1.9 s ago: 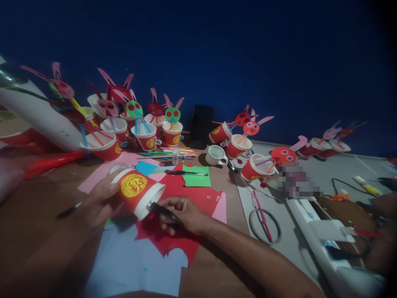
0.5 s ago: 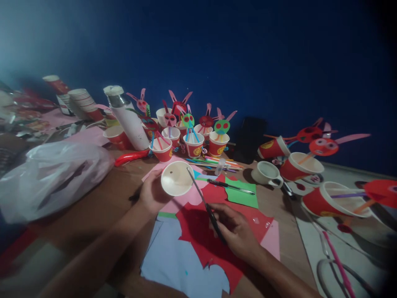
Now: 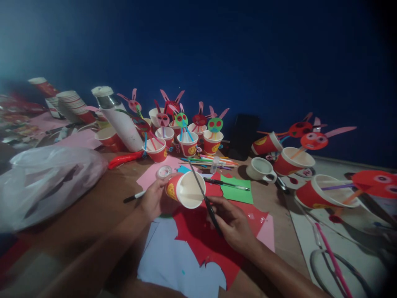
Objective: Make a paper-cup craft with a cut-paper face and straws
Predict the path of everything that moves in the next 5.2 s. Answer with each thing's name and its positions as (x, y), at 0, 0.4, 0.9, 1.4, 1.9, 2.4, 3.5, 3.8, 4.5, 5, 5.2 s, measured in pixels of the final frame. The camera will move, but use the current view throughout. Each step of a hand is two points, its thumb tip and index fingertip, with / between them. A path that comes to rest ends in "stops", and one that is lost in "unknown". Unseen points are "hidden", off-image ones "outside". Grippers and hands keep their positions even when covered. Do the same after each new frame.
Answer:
red paper cup with yellow logo: (186, 189) (187, 188) (191, 191) (180, 180) (183, 185) stops
left hand: (171, 180)/(181, 172) (173, 183)/(180, 177) (185, 196)/(189, 181) (179, 194)/(175, 168) (183, 198)/(180, 173) stops
right hand: (210, 212)/(205, 201) (214, 206)/(211, 196) (213, 207)/(210, 196) (211, 210)/(204, 202) (216, 212)/(209, 210) (215, 211)/(207, 209) (211, 209)/(209, 210) (216, 217)/(206, 209) stops

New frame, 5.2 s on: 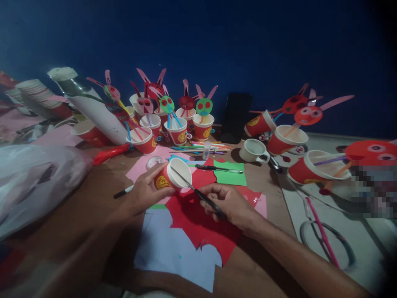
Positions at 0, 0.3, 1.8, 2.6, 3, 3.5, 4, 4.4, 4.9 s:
right hand: (200, 200)/(197, 197) (209, 204)/(200, 193) (200, 200)/(195, 193) (202, 199)/(197, 195) (207, 206)/(196, 193) (201, 203)/(196, 192) (210, 202)/(199, 190) (197, 201)/(194, 196) (200, 205)/(195, 195)

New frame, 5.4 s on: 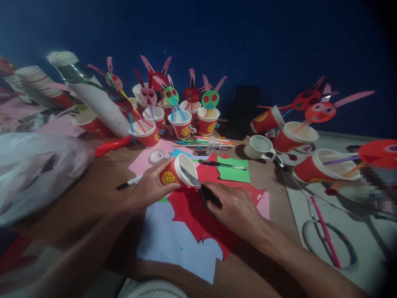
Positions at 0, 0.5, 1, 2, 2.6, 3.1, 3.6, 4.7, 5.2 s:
red paper cup with yellow logo: (179, 171) (181, 171) (183, 171) (181, 174) (158, 154) (189, 178) (202, 180) (170, 168) (178, 171)
black-handled scissors: (202, 187) (204, 189) (206, 185) (201, 195) (207, 195) (210, 174) (218, 165) (202, 189) (204, 192)
left hand: (181, 184)/(176, 158) (182, 185)/(176, 157) (181, 188)/(168, 149) (174, 190)/(175, 151) (140, 153)/(160, 148) unknown
right hand: (213, 199)/(202, 187) (203, 197)/(199, 189) (209, 195)/(207, 192) (205, 206)/(201, 202) (213, 209)/(207, 195) (203, 191)/(208, 171) (214, 180)/(216, 169) (211, 205)/(205, 198) (208, 206)/(208, 205)

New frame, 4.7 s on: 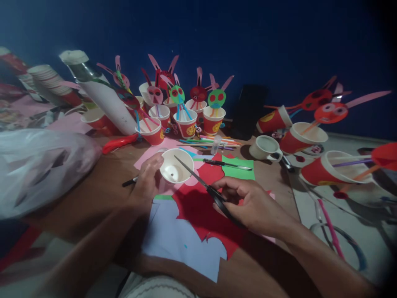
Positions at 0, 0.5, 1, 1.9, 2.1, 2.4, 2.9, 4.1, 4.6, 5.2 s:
red paper cup with yellow logo: (176, 166) (184, 169) (183, 174) (179, 175) (183, 173) (188, 169) (187, 167) (185, 169) (186, 167) (188, 168)
black-handled scissors: (208, 187) (209, 191) (207, 193) (206, 197) (207, 195) (207, 192) (210, 188) (204, 190) (205, 190) (205, 185)
left hand: (164, 157)/(169, 157) (171, 163)/(176, 159) (168, 167)/(178, 157) (166, 164)/(176, 160) (167, 165)/(178, 159) (178, 169)/(187, 155) (178, 169)/(183, 152) (175, 173)/(179, 152) (176, 171)/(180, 154) (181, 171)/(183, 154)
right hand: (217, 203)/(210, 196) (214, 204)/(213, 203) (214, 208)/(211, 206) (211, 211)/(207, 208) (211, 207)/(208, 204) (210, 203)/(209, 201) (210, 201)/(211, 196) (200, 205)/(204, 200) (202, 201)/(206, 198) (219, 198)/(212, 189)

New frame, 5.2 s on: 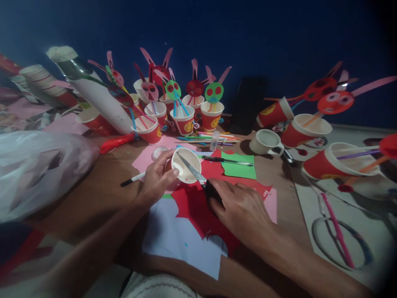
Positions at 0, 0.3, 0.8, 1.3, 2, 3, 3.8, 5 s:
red paper cup with yellow logo: (185, 166) (184, 165) (188, 165) (184, 162) (178, 159) (176, 159) (177, 159) (179, 160)
black-handled scissors: (204, 182) (204, 184) (206, 184) (203, 183) (197, 179) (193, 178) (194, 176) (198, 176)
left hand: (178, 170)/(180, 151) (177, 168)/(179, 150) (185, 169)/(183, 149) (180, 166)/(179, 146) (174, 160)/(173, 148) stops
right hand: (219, 196)/(211, 187) (207, 196)/(204, 190) (218, 197)/(212, 189) (200, 193)/(203, 189) (207, 188)/(201, 182) (200, 189)/(195, 178) (200, 187)/(198, 180) (197, 185)/(199, 176)

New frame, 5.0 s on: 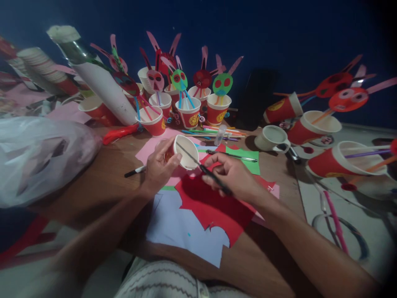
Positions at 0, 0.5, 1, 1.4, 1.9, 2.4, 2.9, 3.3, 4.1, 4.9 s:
red paper cup with yellow logo: (185, 152) (191, 156) (191, 158) (190, 157) (166, 143) (168, 146) (174, 151) (174, 154) (209, 202) (205, 191)
black-handled scissors: (203, 169) (202, 167) (203, 163) (204, 164) (216, 163) (219, 166) (219, 166) (218, 165) (220, 160) (220, 160)
left hand: (181, 154)/(180, 138) (186, 157)/(184, 137) (183, 153)/(187, 140) (181, 155)/(182, 137) (152, 137)/(158, 133) (152, 137)/(157, 136) (157, 137)/(170, 135) (157, 138)/(173, 138) (196, 224)/(199, 179) (197, 214)/(197, 164)
right hand: (203, 178)/(204, 169) (202, 174)/(198, 165) (216, 171)/(208, 165) (205, 165)/(202, 166) (217, 174)/(211, 160) (233, 176)/(224, 163) (234, 177)/(226, 169) (228, 173)/(225, 174) (204, 215)/(202, 173) (206, 209)/(205, 173)

